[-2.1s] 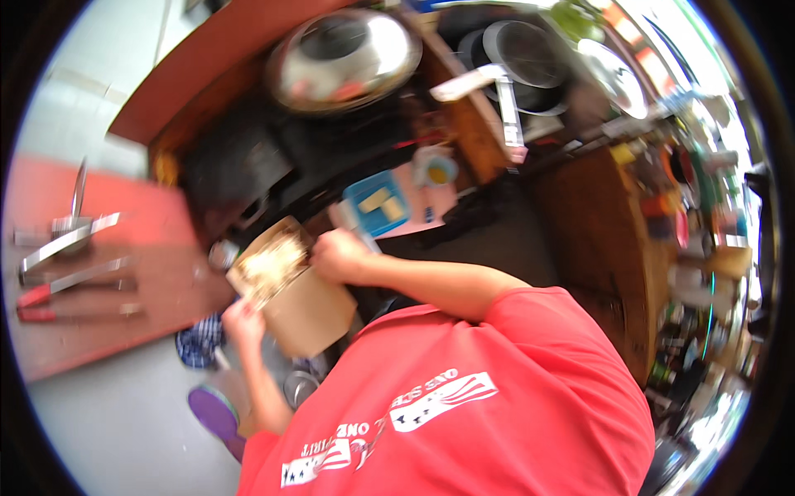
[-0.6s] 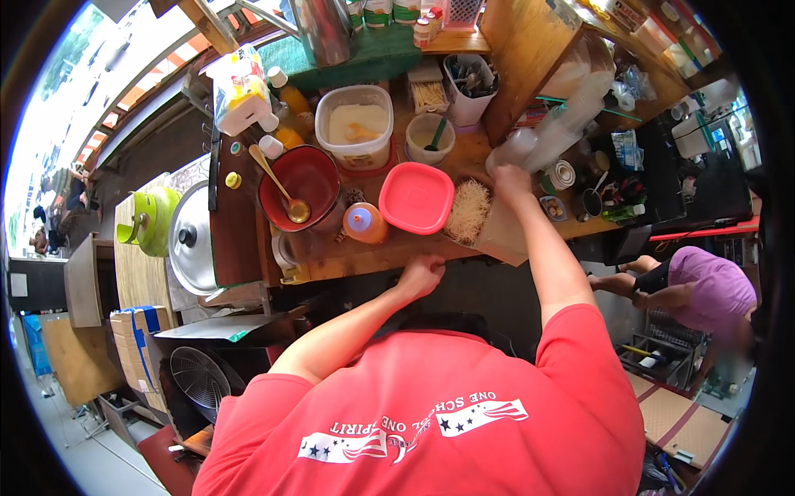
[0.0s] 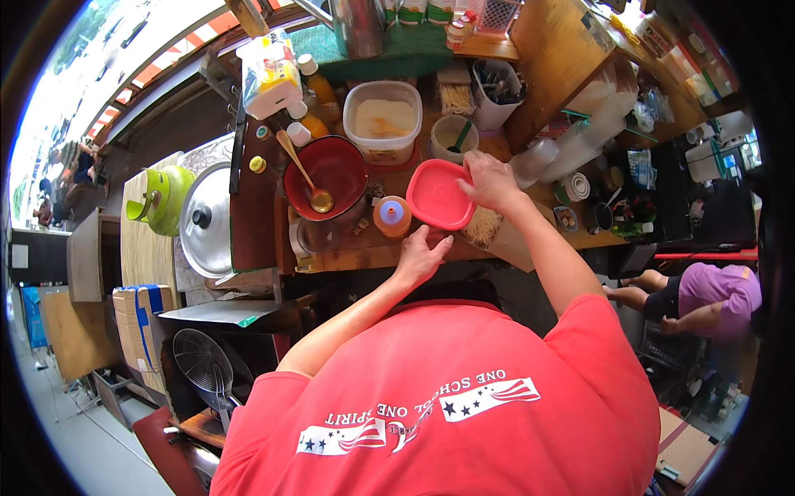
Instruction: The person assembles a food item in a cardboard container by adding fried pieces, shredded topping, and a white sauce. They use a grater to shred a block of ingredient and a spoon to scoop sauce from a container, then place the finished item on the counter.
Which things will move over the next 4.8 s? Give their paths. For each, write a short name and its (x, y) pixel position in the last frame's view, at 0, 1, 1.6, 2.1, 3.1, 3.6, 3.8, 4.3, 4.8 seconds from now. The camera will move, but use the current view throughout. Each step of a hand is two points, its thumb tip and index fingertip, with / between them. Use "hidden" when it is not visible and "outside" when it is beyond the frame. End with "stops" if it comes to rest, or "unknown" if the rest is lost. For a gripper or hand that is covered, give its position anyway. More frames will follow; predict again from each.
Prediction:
pink-red plastic lid: (441, 193) (418, 198) (418, 174) (504, 188) (505, 217) (531, 202) (540, 203) (546, 208) (542, 211)
purple measuring spoon: hidden hidden hidden hidden (419, 192) (458, 199) (469, 205) (477, 186) (474, 206)
left hand: (449, 240)/(440, 230) (402, 219)/(364, 212) (429, 263)/(407, 257) (435, 205)/(433, 200) (409, 181)/(412, 188) (440, 188)/(444, 195) (455, 192)/(458, 200) (466, 176)/(469, 185) (466, 196)/(466, 200)
right hand: (456, 186)/(468, 166) (431, 234)/(412, 177) (433, 205)/(417, 149) (530, 184)/(500, 152) (531, 204)/(504, 189) (560, 189)/(532, 179) (569, 191)/(542, 180) (578, 196)/(551, 183) (574, 198)/(547, 186)

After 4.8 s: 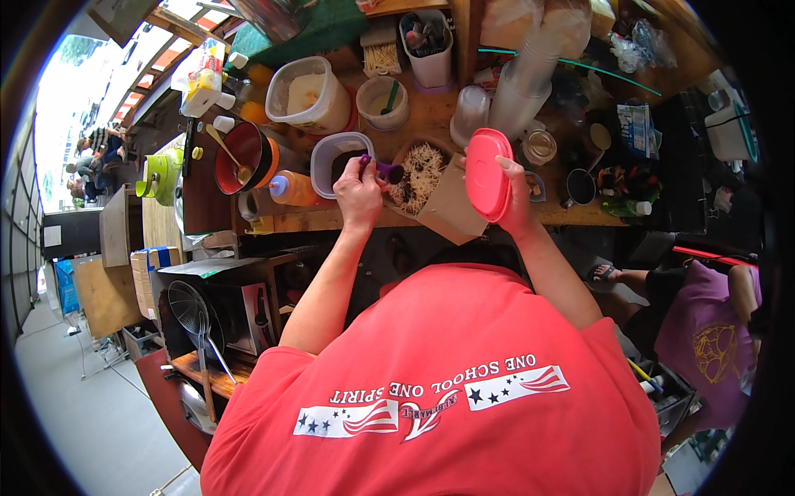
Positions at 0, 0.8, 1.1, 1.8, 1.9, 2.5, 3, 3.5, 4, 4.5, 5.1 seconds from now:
pink-red plastic lid: (488, 175) (490, 180) (490, 180) (481, 176) (480, 177) (479, 178) (477, 181) (478, 179) (362, 157) (324, 171) (334, 164)
purple measuring spoon: (385, 170) (404, 140) (397, 144) (403, 163) (391, 160) (358, 153) (341, 159) (407, 170) (346, 171) hidden hidden
left hand: (373, 160)/(376, 164) (396, 131)/(398, 135) (390, 134)/(392, 138) (394, 158)/(395, 157) (382, 157)/(383, 155) (350, 161)/(348, 156) (329, 149)/(331, 153) (402, 181)/(409, 171) (339, 206)/(325, 182) (346, 244)/(343, 234) (353, 255)/(352, 245)
right hand: (503, 157)/(475, 144) (507, 162)/(478, 147) (506, 162)/(477, 148) (498, 158)/(466, 147) (497, 158)/(466, 148) (495, 158)/(464, 149) (492, 161)/(462, 152) (494, 158)/(464, 151) (367, 189)/(372, 123) (331, 177)/(326, 129) (403, 94)/(405, 97)

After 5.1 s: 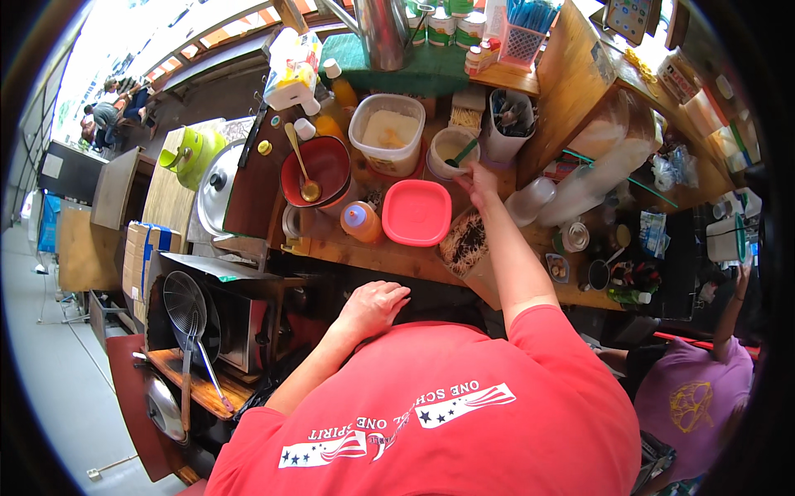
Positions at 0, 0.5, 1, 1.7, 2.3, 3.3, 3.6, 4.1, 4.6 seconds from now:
round clear sauce tub: (453, 153) (474, 153) (532, 243) (571, 261) (560, 247) (541, 250) (557, 258) (563, 269) (563, 270)
green measuring spoon: (461, 154) (480, 155) (524, 261) (583, 264) (575, 244) (494, 219) (478, 208) (487, 206) (472, 192)
left hand: (405, 301)/(406, 292) (420, 266)/(420, 260) (520, 257)/(517, 248) (552, 269)/(564, 267) (547, 251)/(556, 249) (468, 197)/(466, 205) (463, 189)/(461, 196) (475, 187)/(472, 193) (463, 174)/(458, 180)
right hand: (468, 159)/(467, 162) (488, 164)/(489, 169) (529, 269)/(532, 280) (565, 289)/(570, 298) (554, 277)/(561, 284) (539, 269)/(540, 281) (555, 275)/(553, 288) (563, 287)/(558, 298) (562, 289)/(558, 299)

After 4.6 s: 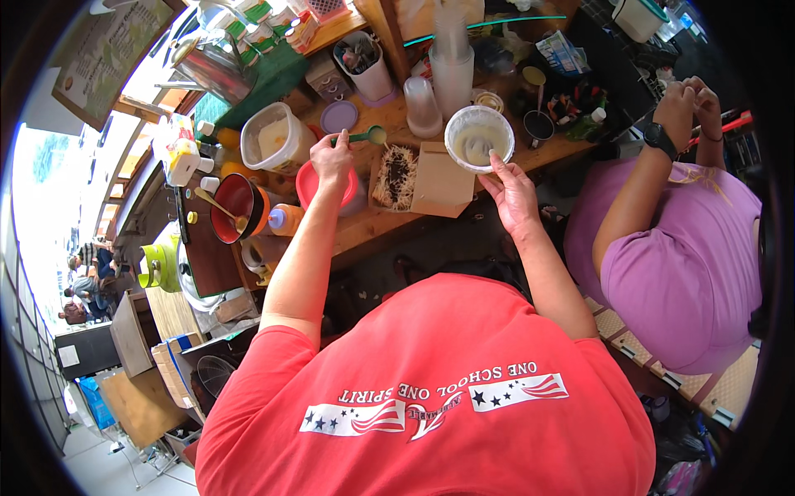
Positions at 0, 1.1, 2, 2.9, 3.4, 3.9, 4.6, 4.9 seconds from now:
round clear sauce tub: (479, 139) (477, 136) (467, 141) (453, 151) (446, 158) (405, 155) (388, 136) (389, 131)
green measuring spoon: (364, 136) (368, 152) (363, 166) (368, 183) (364, 183) (418, 170) (380, 116) (375, 122)
left hand: (347, 129)/(349, 136) (353, 145)/(350, 149) (353, 165)/(351, 164) (363, 192)/(362, 187) (357, 192)/(358, 189) (414, 183)/(415, 177) (390, 155)/(394, 147) (379, 150)/(382, 139)
right hand: (496, 156)/(501, 169) (497, 156)/(493, 153) (488, 161)/(485, 157) (475, 166)/(481, 170) (465, 173)/(472, 175) (424, 179)/(436, 181) (410, 162)/(421, 161) (410, 162)/(423, 161)

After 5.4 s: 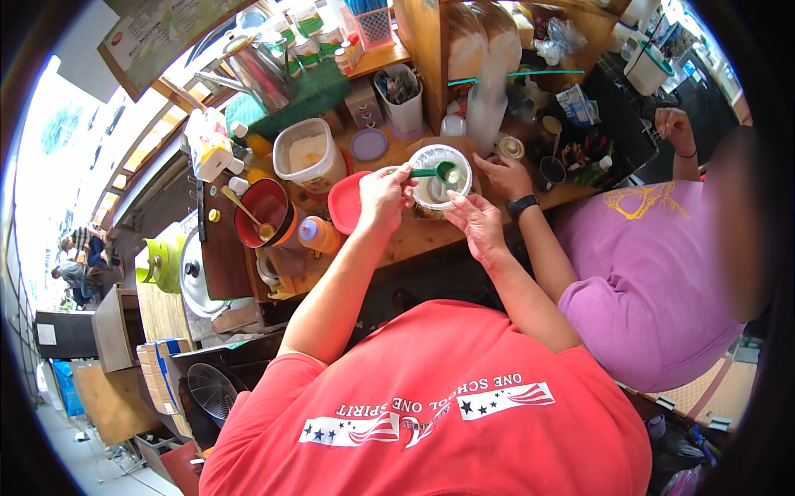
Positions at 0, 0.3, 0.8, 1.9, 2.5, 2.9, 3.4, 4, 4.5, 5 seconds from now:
round clear sauce tub: (440, 177) (460, 219) (464, 261) (460, 261) (462, 256) (456, 252) (453, 248) (428, 238) (413, 174) (402, 156)
green measuring spoon: (434, 172) (419, 168) (454, 185) (414, 179) (465, 176) (457, 167) (455, 163) (418, 172) (394, 181) (384, 161)
left hand: (407, 165)/(410, 168) (394, 161)/(399, 167) (443, 173)/(441, 176) (407, 169)/(402, 169) (457, 172)/(458, 170) (449, 176)/(451, 169) (446, 176)/(448, 168) (402, 164)/(402, 168) (359, 191)/(345, 175) (351, 227)/(343, 218)
right hand: (455, 197)/(458, 199) (479, 227)/(478, 234) (484, 268)/(482, 272) (479, 266)/(480, 269) (480, 261)/(480, 265) (477, 255)/(475, 258) (473, 251)/(470, 253) (454, 236)/(448, 238) (438, 175)/(434, 177) (426, 155)/(421, 158)

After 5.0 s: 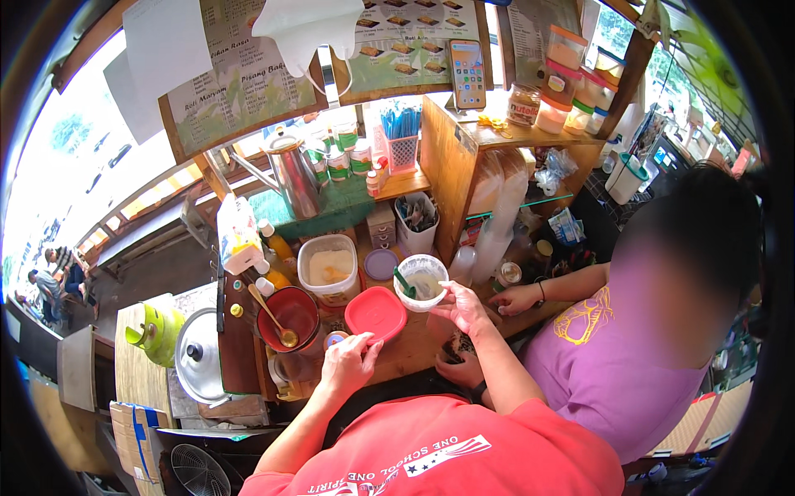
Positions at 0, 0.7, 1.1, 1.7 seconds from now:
round clear sauce tub: (421, 281) (434, 226) (391, 251) (375, 256)
green measuring spoon: (405, 284) (439, 217) (395, 254) (378, 254)
left hand: (381, 344)/(373, 336) (385, 367)/(380, 361) (378, 382)/(374, 373) (382, 406)/(378, 395)
right hand: (443, 281)/(437, 283) (450, 241)/(440, 244) (404, 257)/(401, 259) (392, 269)/(387, 270)

